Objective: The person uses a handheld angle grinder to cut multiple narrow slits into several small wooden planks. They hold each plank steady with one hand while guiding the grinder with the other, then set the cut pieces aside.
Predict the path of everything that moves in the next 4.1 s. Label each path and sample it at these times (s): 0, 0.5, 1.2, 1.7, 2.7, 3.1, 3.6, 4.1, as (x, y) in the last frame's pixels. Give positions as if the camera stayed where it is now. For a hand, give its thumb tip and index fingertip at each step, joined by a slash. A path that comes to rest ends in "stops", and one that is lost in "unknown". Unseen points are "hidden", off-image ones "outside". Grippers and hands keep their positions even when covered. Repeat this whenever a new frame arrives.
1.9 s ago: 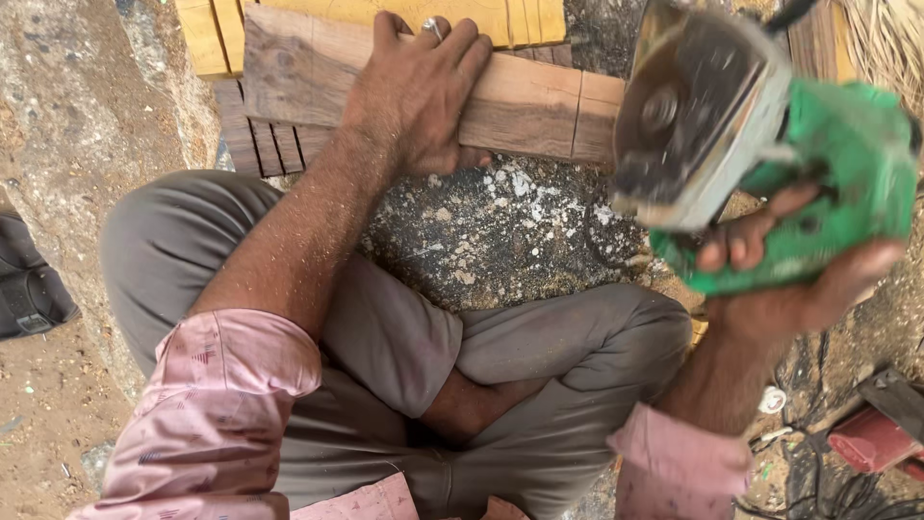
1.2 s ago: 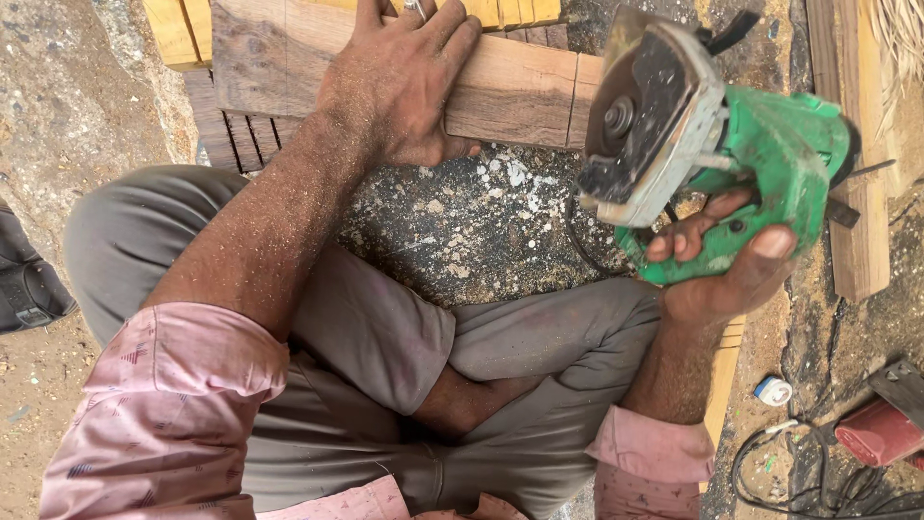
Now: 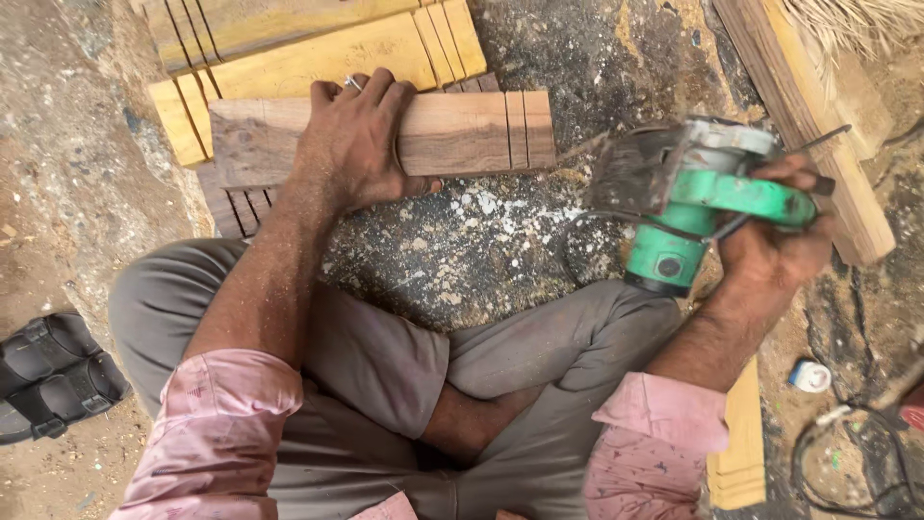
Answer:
green handheld power cutter: (693, 195) (699, 198) (684, 205) (686, 198) (627, 171) (604, 171) (599, 168) (609, 161)
two-tone brown plank: (383, 137) (450, 142) (384, 64) (337, 132) (373, 125) stops
left hand: (432, 196)/(403, 89) (433, 214)/(422, 96) (423, 106)/(354, 3) (348, 123)/(358, 132) (444, 175)/(411, 77) (430, 175)/(411, 73) stops
right hand: (835, 221)/(810, 169) (837, 223)/(807, 194) (813, 235)/(793, 193) (818, 231)/(798, 185) (754, 214)/(653, 211) (685, 245)/(622, 238) (683, 233)/(618, 247) (695, 229)/(632, 241)

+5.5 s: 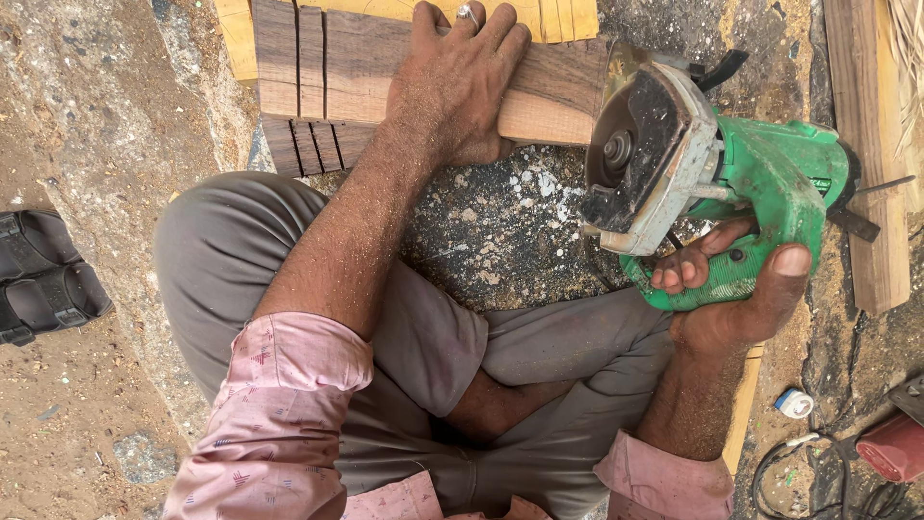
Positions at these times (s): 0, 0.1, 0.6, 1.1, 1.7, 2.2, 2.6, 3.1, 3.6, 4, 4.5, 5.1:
green handheld power cutter: (715, 176) (714, 172) (716, 149) (715, 143) (712, 115) (716, 91) (747, 45) (719, 205) (730, 110) (739, 97) (696, 233) (691, 220)
two-tone brown plank: (448, 79) (449, 81) (449, 81) (451, 77) (447, 83) (449, 87) (441, 91) (436, 85) (431, 86) (424, 81) (494, 123) (683, 478)
left hand: (491, 150)/(511, 31) (496, 151)/(511, 30) (493, 146)/(513, 26) (495, 148)/(507, 26) (495, 158)/(509, 30) (486, 156)/(507, 31) (498, 153)/(496, 49) (495, 151)/(500, 43) (482, 158)/(503, 39) (485, 152)/(496, 39) (573, 211)/(625, 101) (667, 501)/(692, 502)
right hand: (804, 271)/(719, 260) (805, 267)/(719, 258) (813, 244)/(726, 236) (807, 237)/(720, 237) (816, 199)/(722, 207) (820, 165)/(726, 183) (886, 78)/(777, 73) (807, 297)/(721, 284) (821, 169)/(747, 156) outside/(856, 58) (772, 263)/(751, 253) (765, 249)/(750, 237)

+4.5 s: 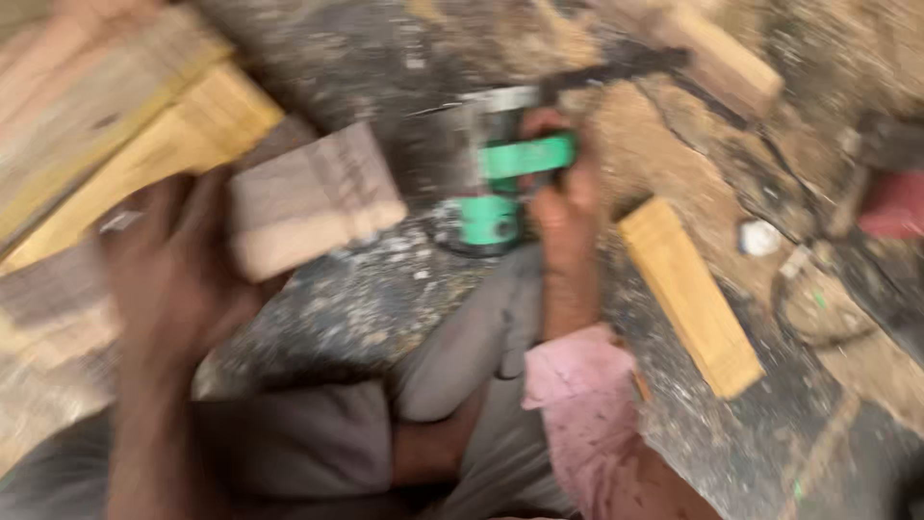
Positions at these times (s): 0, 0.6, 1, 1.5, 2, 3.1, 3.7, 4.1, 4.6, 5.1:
green handheld power cutter: (491, 162) (493, 150) (503, 144) (510, 161) (493, 147) (482, 142) (486, 154) (495, 140) (491, 155) (436, 155)
two-tone brown plank: (195, 246) (711, 353) (661, 324) (667, 299) stops
pale yellowish plank with knot hole: (94, 130) (94, 130) (94, 130) (94, 130) (94, 130) outside (108, 191) (118, 198) (175, 227) (160, 228)
left hand: (307, 255)/(244, 163) (693, 387)/(720, 372) (647, 363)/(686, 355) (741, 398)/(792, 374) (263, 275)/(173, 198) outside outside/(55, 272) (241, 200)/(117, 127) (259, 240)/(188, 153) unknown
right hand: (569, 135)/(547, 140) (588, 114)/(555, 121) (596, 112)/(565, 120) (605, 113)/(572, 128) (596, 85)/(573, 100) (589, 88)/(562, 106) (586, 95)/(562, 104) (602, 73)/(568, 98) (588, 95)/(524, 127) (565, 138)/(497, 188)

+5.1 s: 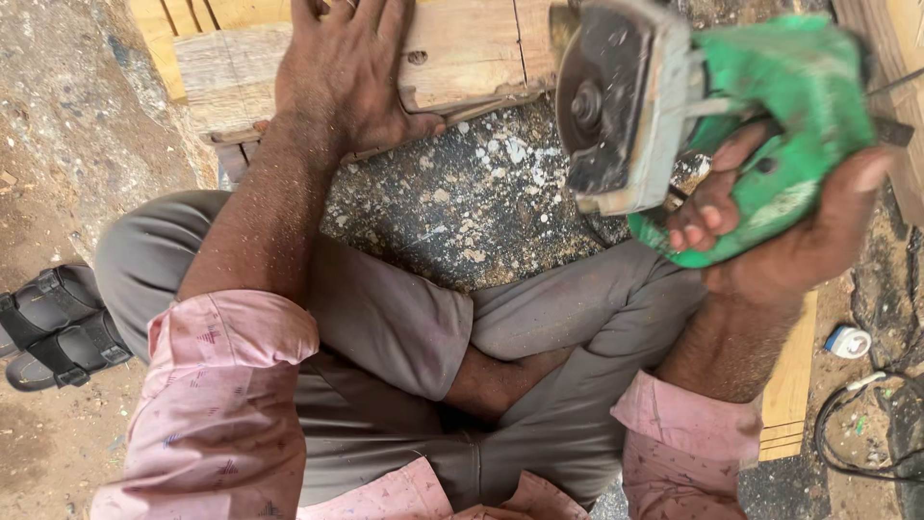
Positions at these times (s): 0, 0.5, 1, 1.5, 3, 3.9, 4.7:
green handheld power cutter: (700, 123) (704, 91) (701, 57) outside (726, 121) (694, 115) (684, 78)
pale yellowish plank with knot hole: (388, 57) (381, 53) (373, 60) (371, 55) (356, 36) (382, 76) (381, 70)
right hand: (899, 177)/(739, 189) (840, 173)/(715, 180) (820, 141)/(712, 140) outside (903, 130)/(886, 121) (850, 178)/(720, 184) (814, 149)/(714, 154)

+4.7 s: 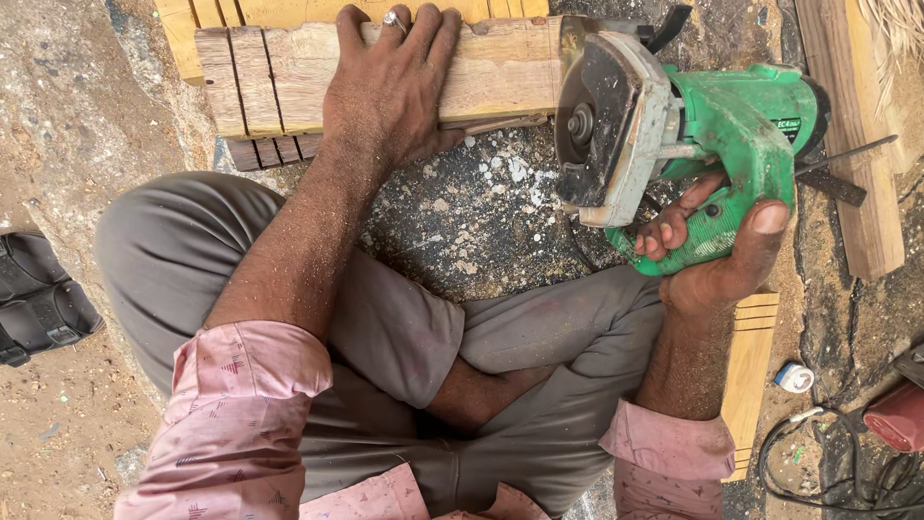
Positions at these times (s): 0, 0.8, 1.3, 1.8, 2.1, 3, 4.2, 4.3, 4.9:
green handheld power cutter: (683, 142) (685, 132) (684, 111) (689, 85) (690, 90) (683, 23) (696, 99) (699, 84) (698, 36)
right hand: (787, 224)/(697, 211) (787, 212)/(697, 204) (787, 193)/(700, 188) (796, 171)/(705, 168) (800, 174)/(706, 174) (800, 81)/(702, 96) (788, 179)/(708, 164) (788, 157)/(711, 143) (882, 28)/outside

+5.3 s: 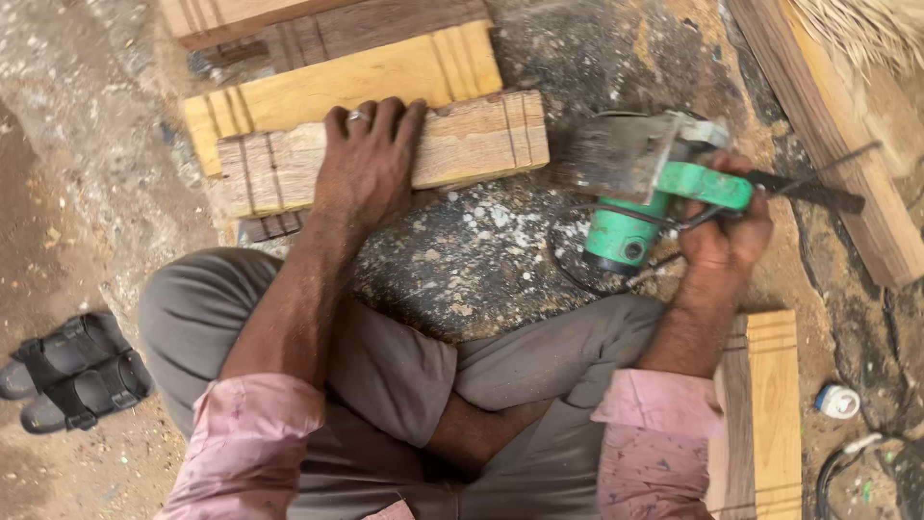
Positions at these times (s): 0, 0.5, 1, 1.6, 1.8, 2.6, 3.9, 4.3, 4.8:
green handheld power cutter: (650, 181) (628, 189) (680, 203) (648, 187) (637, 184) (635, 182) (647, 168) (636, 153) (637, 143)
pale yellowish plank with knot hole: (383, 152) (738, 506) (702, 458) (743, 391) stops
reddish-orange plank: (253, 13) (253, 13) (253, 13) outside outside (368, 124) (402, 123) (409, 128) (417, 127)
left hand: (438, 202)/(423, 96) outside/(816, 515) (715, 472)/(761, 501) outside outside (410, 95)/(391, 98) (459, 159)/(415, 64) stops
right hand: (761, 186)/(736, 152) (726, 199)/(700, 185) (775, 219)/(746, 200) (752, 189)/(737, 176) (748, 197)/(731, 174) (746, 186)/(725, 170) (734, 236)/(662, 230) (711, 218)/(654, 214) (708, 207)/(656, 203)

